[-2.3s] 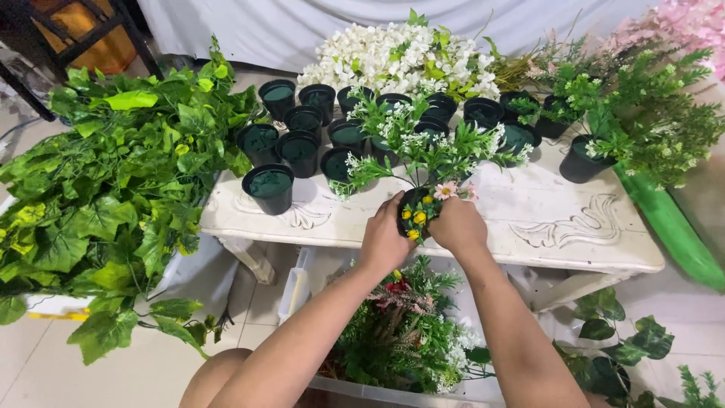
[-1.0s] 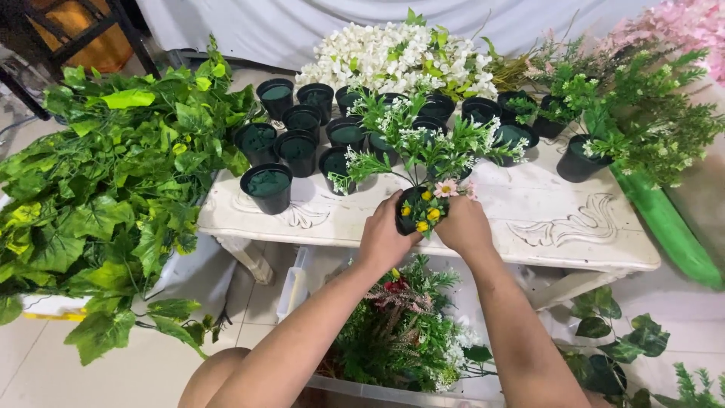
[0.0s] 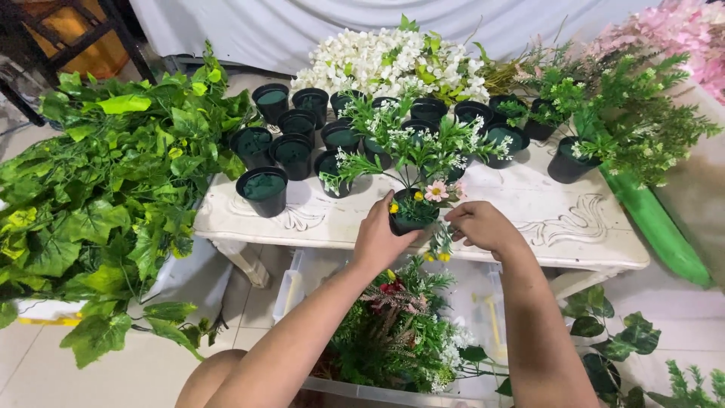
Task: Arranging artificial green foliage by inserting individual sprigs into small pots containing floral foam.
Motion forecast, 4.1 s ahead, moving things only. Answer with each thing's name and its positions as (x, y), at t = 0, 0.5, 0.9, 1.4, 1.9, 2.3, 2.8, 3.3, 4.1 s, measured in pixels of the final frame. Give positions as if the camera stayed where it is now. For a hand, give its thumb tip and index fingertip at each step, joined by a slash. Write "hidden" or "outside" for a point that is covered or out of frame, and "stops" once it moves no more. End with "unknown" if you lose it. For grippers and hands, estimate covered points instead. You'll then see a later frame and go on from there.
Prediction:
yellow flower sprig: (438, 241) (450, 243) (422, 248) (441, 249) (444, 256) (448, 249) (451, 250) (460, 246) (463, 245)
left hand: (418, 231)/(390, 192) (425, 235)/(388, 189) (422, 238)/(396, 191) (394, 229)/(383, 201) (434, 263)/(429, 253) (414, 246)/(413, 239) (391, 227)/(389, 220) (403, 222)/(393, 215) (410, 223)/(396, 205)
right hand: (453, 221)/(449, 218) (454, 213)/(449, 218) (438, 230)/(435, 230) (446, 226)/(444, 237) (447, 238)/(444, 243) (454, 236)/(451, 239) (456, 219)/(453, 229) (446, 215)/(444, 215) (466, 217)/(460, 211)

